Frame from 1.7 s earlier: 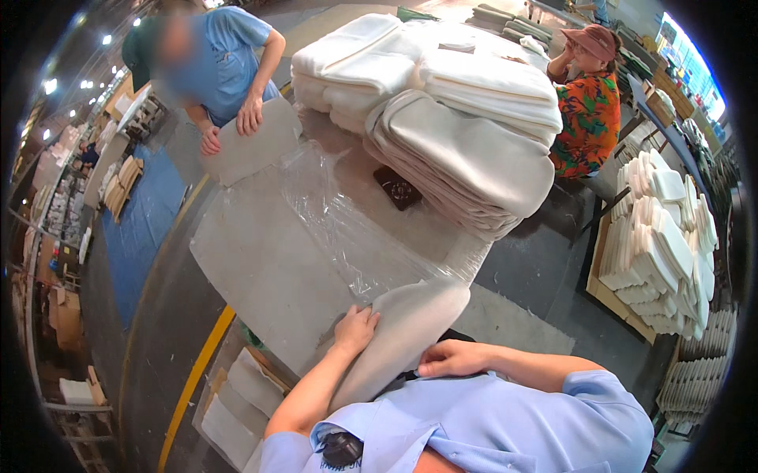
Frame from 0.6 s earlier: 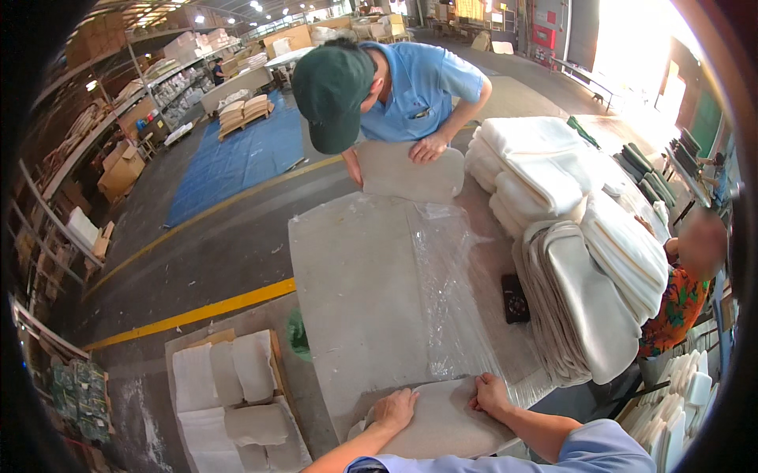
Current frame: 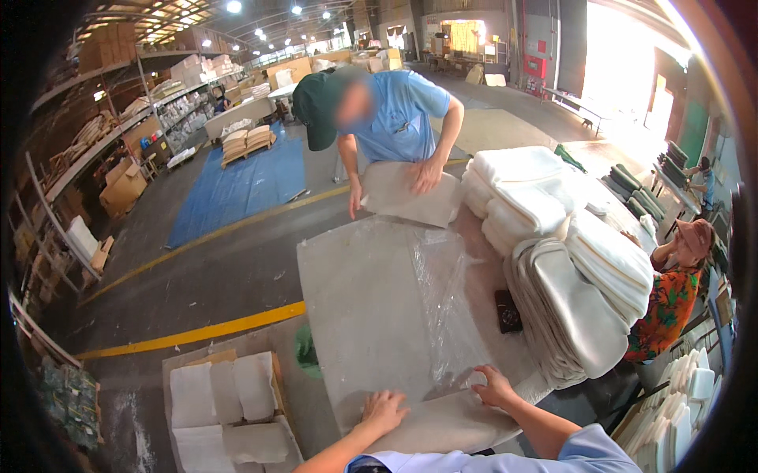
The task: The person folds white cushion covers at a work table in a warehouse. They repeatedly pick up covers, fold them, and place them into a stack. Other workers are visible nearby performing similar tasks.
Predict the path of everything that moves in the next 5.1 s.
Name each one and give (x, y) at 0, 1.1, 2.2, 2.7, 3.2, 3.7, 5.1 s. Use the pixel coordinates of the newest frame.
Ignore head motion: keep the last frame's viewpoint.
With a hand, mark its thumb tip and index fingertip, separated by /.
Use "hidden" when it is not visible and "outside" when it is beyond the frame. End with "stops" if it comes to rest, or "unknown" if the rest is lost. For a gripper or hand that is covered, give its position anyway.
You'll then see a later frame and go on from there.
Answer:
beige covered cushion: (438, 423) (440, 426) (441, 427) (433, 412) (405, 472) outside outside
left hand: (414, 412)/(407, 406) (392, 422)/(390, 418) (354, 422)/(363, 419) (337, 426)/(354, 417) outside outside outside
right hand: (471, 383)/(474, 372) (505, 392)/(493, 394) (530, 365)/(502, 375) (522, 347)/(503, 356) (444, 426)/(434, 389) (281, 461)/(282, 431) outside/(291, 469)

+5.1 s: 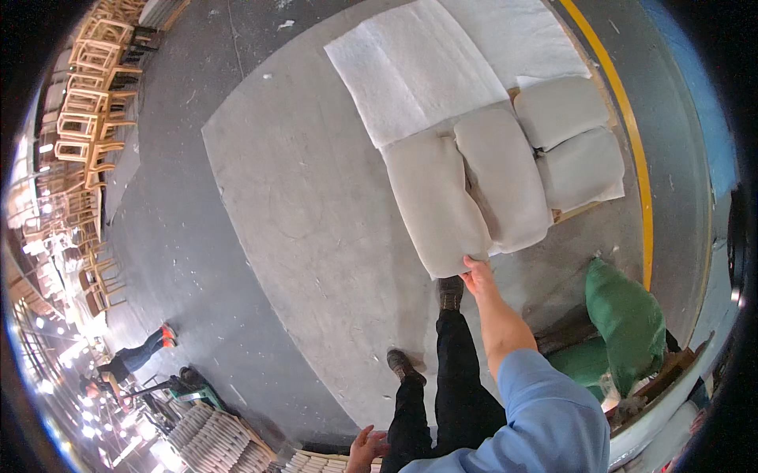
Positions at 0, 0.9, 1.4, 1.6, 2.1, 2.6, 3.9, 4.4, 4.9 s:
beige covered cushion: (436, 203) (460, 191) (441, 203) (443, 203) (445, 213) stops
left hand: (380, 425)/(375, 418) (381, 406)/(383, 401) (377, 411)/(380, 405) (378, 413)/(384, 409) (351, 413)/(355, 404) (397, 430)/(401, 417) outside unknown
right hand: (462, 252)/(472, 239) (478, 250)/(476, 245) (471, 255)/(477, 251) (472, 255)/(479, 253) (489, 295)/(508, 289) (442, 402)/(449, 396) outside outside outside

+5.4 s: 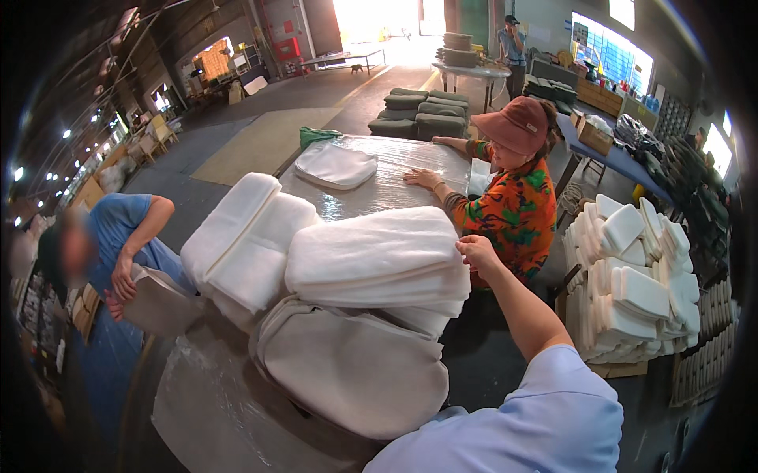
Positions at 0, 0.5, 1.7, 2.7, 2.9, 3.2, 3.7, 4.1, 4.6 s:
white foam pad: (372, 245) (369, 241) (368, 246) (294, 414) (294, 459) outside outside outside outside
left hand: outside (292, 468)/(286, 460) (303, 469)/(296, 460) outside outside outside outside outside outside
right hand: (452, 242)/(454, 244) (447, 219)/(447, 235) (429, 241)/(439, 232) (334, 367)/(315, 340) (287, 413)/(277, 394) (221, 443)/(224, 437) (99, 415)/(75, 388) (149, 418)/(154, 406) outside

